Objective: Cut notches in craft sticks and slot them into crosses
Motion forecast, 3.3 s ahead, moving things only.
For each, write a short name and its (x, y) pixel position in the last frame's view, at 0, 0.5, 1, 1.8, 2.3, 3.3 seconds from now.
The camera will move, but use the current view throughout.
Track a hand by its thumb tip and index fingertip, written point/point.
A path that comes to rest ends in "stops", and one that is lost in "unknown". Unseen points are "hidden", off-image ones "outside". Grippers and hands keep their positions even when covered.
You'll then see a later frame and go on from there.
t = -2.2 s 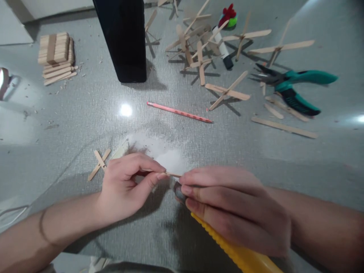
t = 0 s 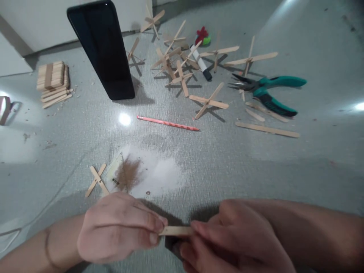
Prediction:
yellow and black utility knife: hidden (174, 245) (214, 263) (212, 260) (212, 260) (212, 255)
wooden craft stick: hidden (177, 229) (166, 189) (163, 193) stops

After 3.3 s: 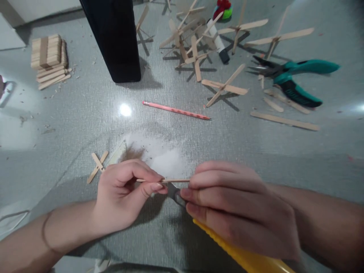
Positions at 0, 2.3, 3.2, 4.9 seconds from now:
yellow and black utility knife: (225, 246) (207, 246) (233, 164) hidden
wooden craft stick: (167, 180) (165, 168) (159, 167) (163, 166)
left hand: (163, 183)/(162, 186) (156, 178)/(157, 180) (164, 178)/(175, 150) (163, 171)/(175, 149)
right hand: (187, 201)/(193, 219) (181, 217)/(190, 230) (181, 158)/(179, 159) unknown

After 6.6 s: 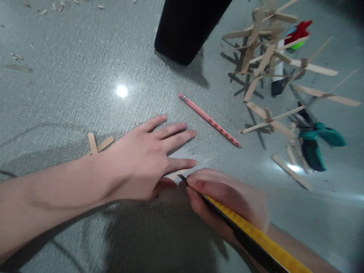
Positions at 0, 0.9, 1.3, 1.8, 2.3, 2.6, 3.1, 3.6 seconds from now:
yellow and black utility knife: (247, 231) (232, 238) (241, 235) (231, 235) (231, 234) (243, 234) (236, 238) hidden
right hand: (193, 189)/(190, 196) (188, 188)/(204, 220) (192, 189)/(198, 216) (190, 191)/(180, 197) (194, 191)/(181, 200) (195, 190)/(185, 196) (192, 192)/(183, 199) unknown

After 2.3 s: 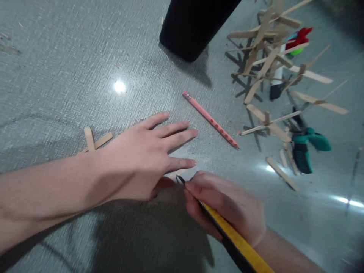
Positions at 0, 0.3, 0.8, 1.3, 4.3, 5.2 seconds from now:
yellow and black utility knife: (232, 237) (245, 236) (237, 240) hidden (249, 240) (241, 243)
left hand: (167, 182)/(193, 163) (168, 182)/(193, 163) (168, 182)/(193, 163) (168, 182)/(192, 164) (170, 164)/(160, 175) (168, 165)/(158, 174)

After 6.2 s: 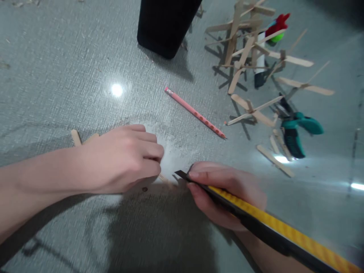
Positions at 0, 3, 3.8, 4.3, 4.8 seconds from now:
yellow and black utility knife: (264, 226) (236, 235) (259, 230) (243, 236) (263, 226)
left hand: (156, 168)/(150, 174) (158, 166)/(150, 173) (155, 170)/(146, 180) (157, 169)/(147, 182) (157, 167)/(155, 173)
right hand: (192, 183)/(190, 184) (182, 192)/(172, 199) (182, 188)/(179, 191) (174, 193)/(169, 198) (191, 185)/(189, 187)

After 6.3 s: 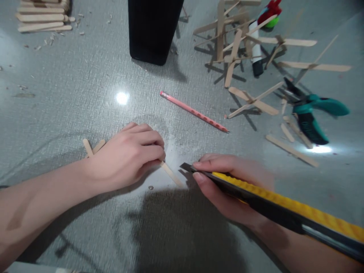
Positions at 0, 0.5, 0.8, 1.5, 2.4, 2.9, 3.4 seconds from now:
yellow and black utility knife: (272, 205) (271, 209) (272, 210) (232, 223) (218, 235) (228, 234) (209, 243)
wooden craft stick: (168, 170) (163, 178) (165, 179) (164, 177) (168, 184) (169, 183) (172, 182)
left hand: (161, 156)/(160, 163) (159, 165)/(156, 172) (160, 174)/(157, 178) (159, 167)/(156, 174) (163, 168)/(158, 173) (162, 171)/(162, 174) (154, 175)/(156, 179)
right hand: (196, 173)/(192, 175) (197, 177)/(194, 177) (197, 178)/(193, 179) (177, 187)/(170, 190) (174, 189)/(169, 200) (179, 190)/(167, 193) (174, 191)/(172, 203)

